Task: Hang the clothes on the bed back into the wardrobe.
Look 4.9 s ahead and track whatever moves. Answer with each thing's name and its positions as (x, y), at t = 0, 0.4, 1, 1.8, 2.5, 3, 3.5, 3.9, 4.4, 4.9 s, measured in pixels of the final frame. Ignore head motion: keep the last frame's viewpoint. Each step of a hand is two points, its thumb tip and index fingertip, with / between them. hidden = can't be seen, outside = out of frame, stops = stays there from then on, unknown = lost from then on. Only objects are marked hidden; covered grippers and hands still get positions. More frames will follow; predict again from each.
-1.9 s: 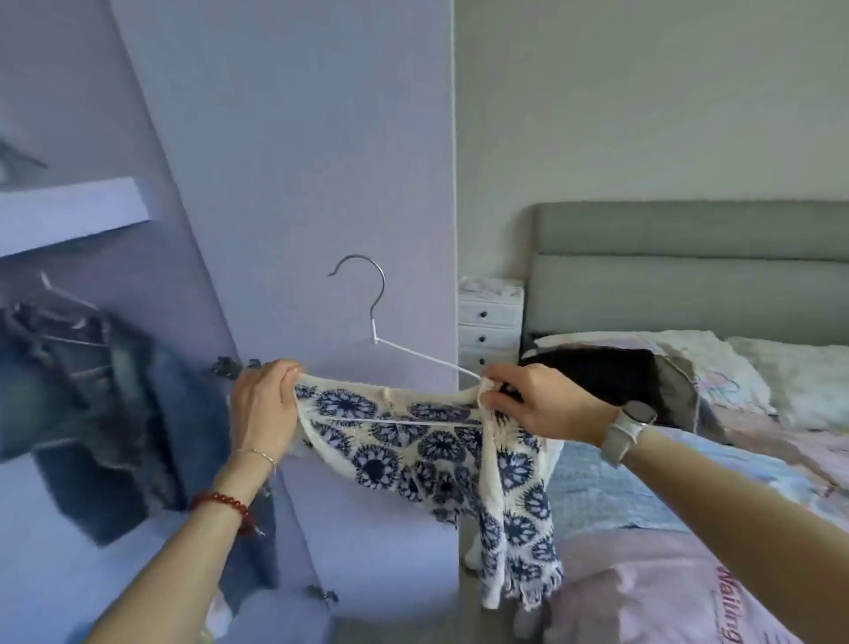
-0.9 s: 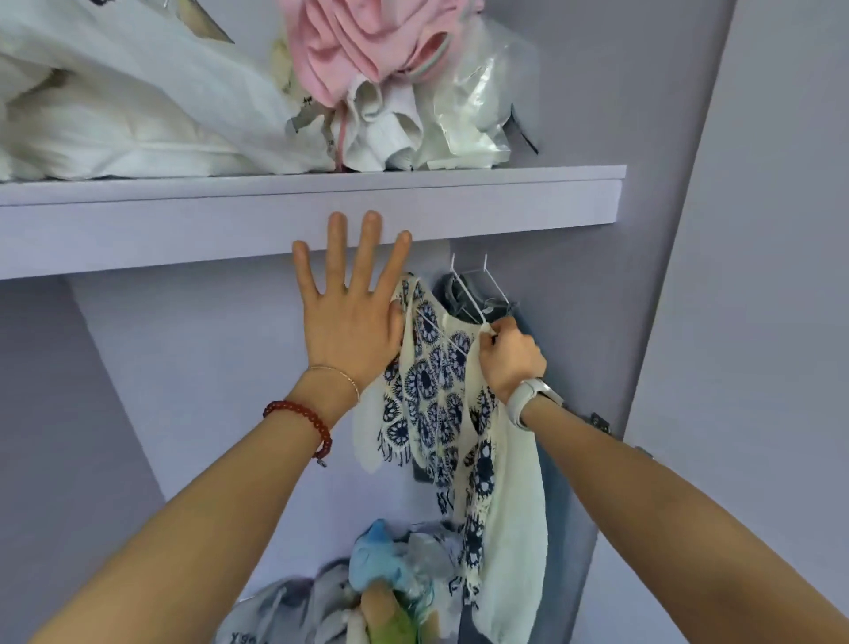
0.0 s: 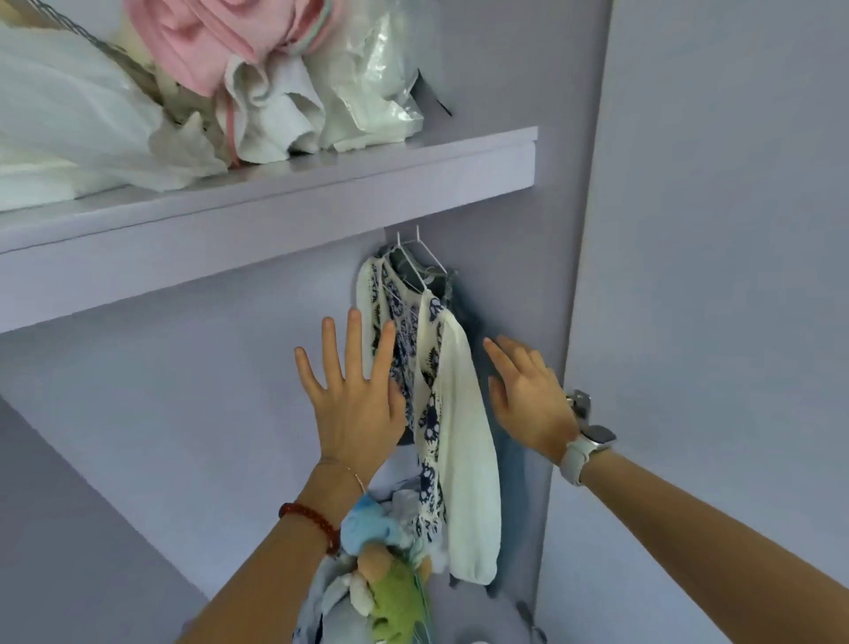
grey T-shirt with dog print: hidden hidden hidden hidden hidden hidden outside (335, 572) (416, 379) (405, 378)
left hand: (384, 376)/(383, 315) (627, 639)/(642, 578) unknown
right hand: (491, 373)/(488, 343) outside unknown

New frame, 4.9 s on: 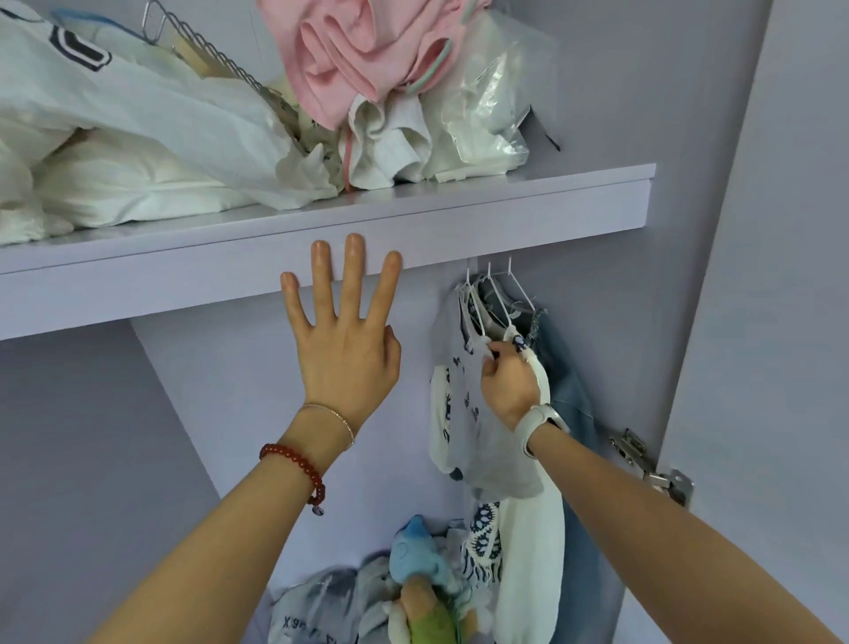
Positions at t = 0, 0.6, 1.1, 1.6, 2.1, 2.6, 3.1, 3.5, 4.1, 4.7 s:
grey T-shirt with dog print: (478, 418) (423, 420) stops
black polo shirt: hidden hidden hidden hidden hidden hidden hidden hidden outside (437, 505)
left hand: (379, 322)/(386, 249) outside/(580, 590) unknown
right hand: (491, 356)/(493, 344) outside unknown

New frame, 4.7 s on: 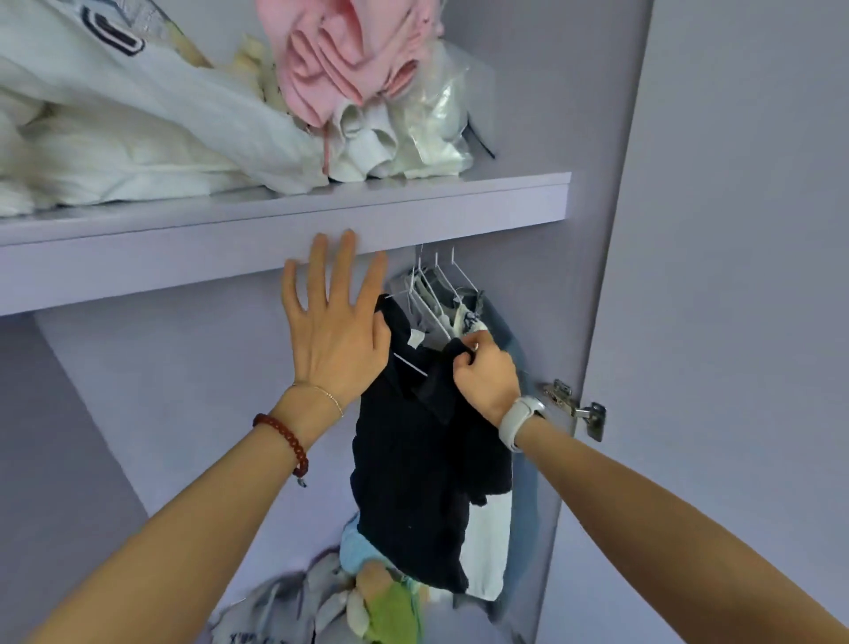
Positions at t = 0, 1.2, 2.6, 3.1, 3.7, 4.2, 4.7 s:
black polo shirt: (422, 458) (447, 364) stops
left hand: (367, 308)/(370, 253) (403, 378)/(394, 326) unknown
right hand: (466, 354)/(465, 340) (509, 384)/(501, 362) unknown

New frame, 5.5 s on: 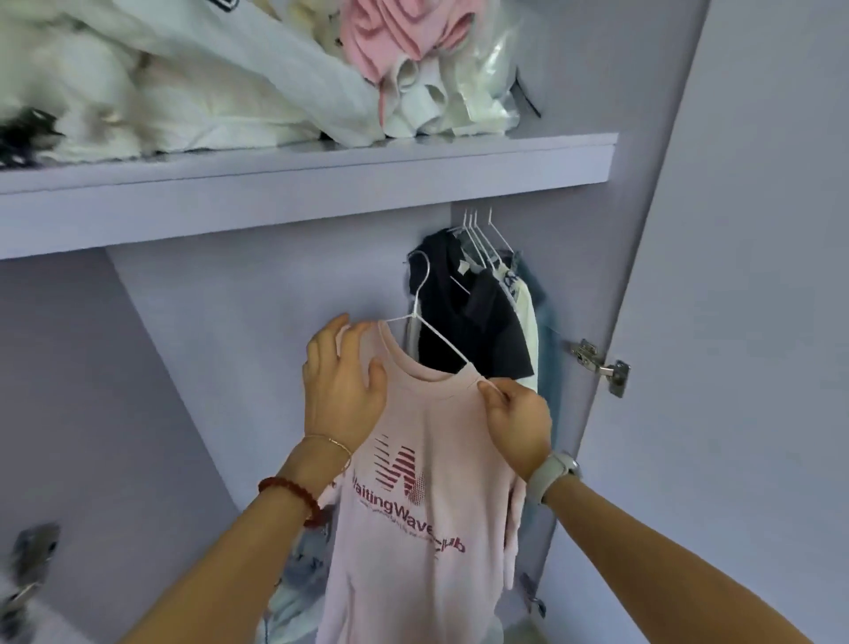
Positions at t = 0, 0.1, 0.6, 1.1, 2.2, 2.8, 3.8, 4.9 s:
pink WaitingWave T-shirt: (418, 498) (418, 465) (433, 388) (487, 434) stops
white T-shirt with pink paw prints: hidden hidden hidden hidden hidden hidden outside (415, 463)
left hand: (372, 358)/(366, 324) (371, 326)/(366, 287) (379, 252)/(370, 192) (388, 312)/(379, 258) unknown
right hand: (486, 380)/(478, 392) (481, 350)/(475, 366) (460, 286)/(462, 296) (474, 340)/(477, 312) unknown

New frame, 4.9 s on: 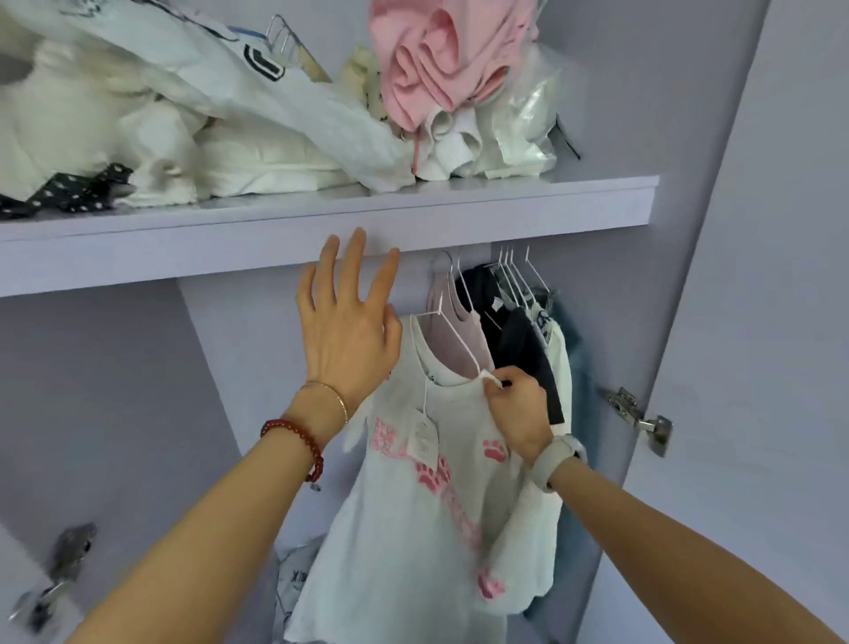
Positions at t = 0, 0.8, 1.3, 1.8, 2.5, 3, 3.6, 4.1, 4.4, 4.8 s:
white T-shirt with pink paw prints: (424, 505) (460, 419) (448, 412) stops
white embellished long-sleeve top: outside outside outside outside outside hidden hidden outside outside (482, 625)
left hand: (381, 303)/(384, 251) (393, 283)/(388, 222) (452, 429)/(444, 374) outside unknown
right hand: (491, 377)/(484, 382) (475, 333)/(471, 322) (543, 443)/(540, 420) outside unknown

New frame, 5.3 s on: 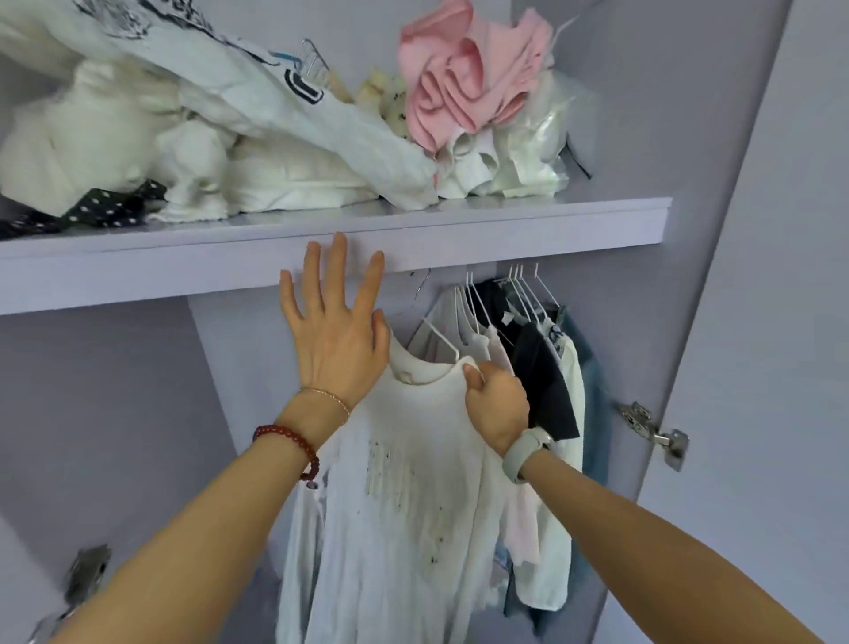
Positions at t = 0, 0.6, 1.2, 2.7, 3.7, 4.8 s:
white embellished long-sleeve top: (398, 491) (445, 441) (477, 455) stops
left hand: (371, 308)/(373, 253) (379, 286)/(367, 229) (408, 382)/(398, 326) unknown
right hand: (471, 361)/(472, 381) (467, 346)/(475, 346) (504, 414)/(506, 378) unknown

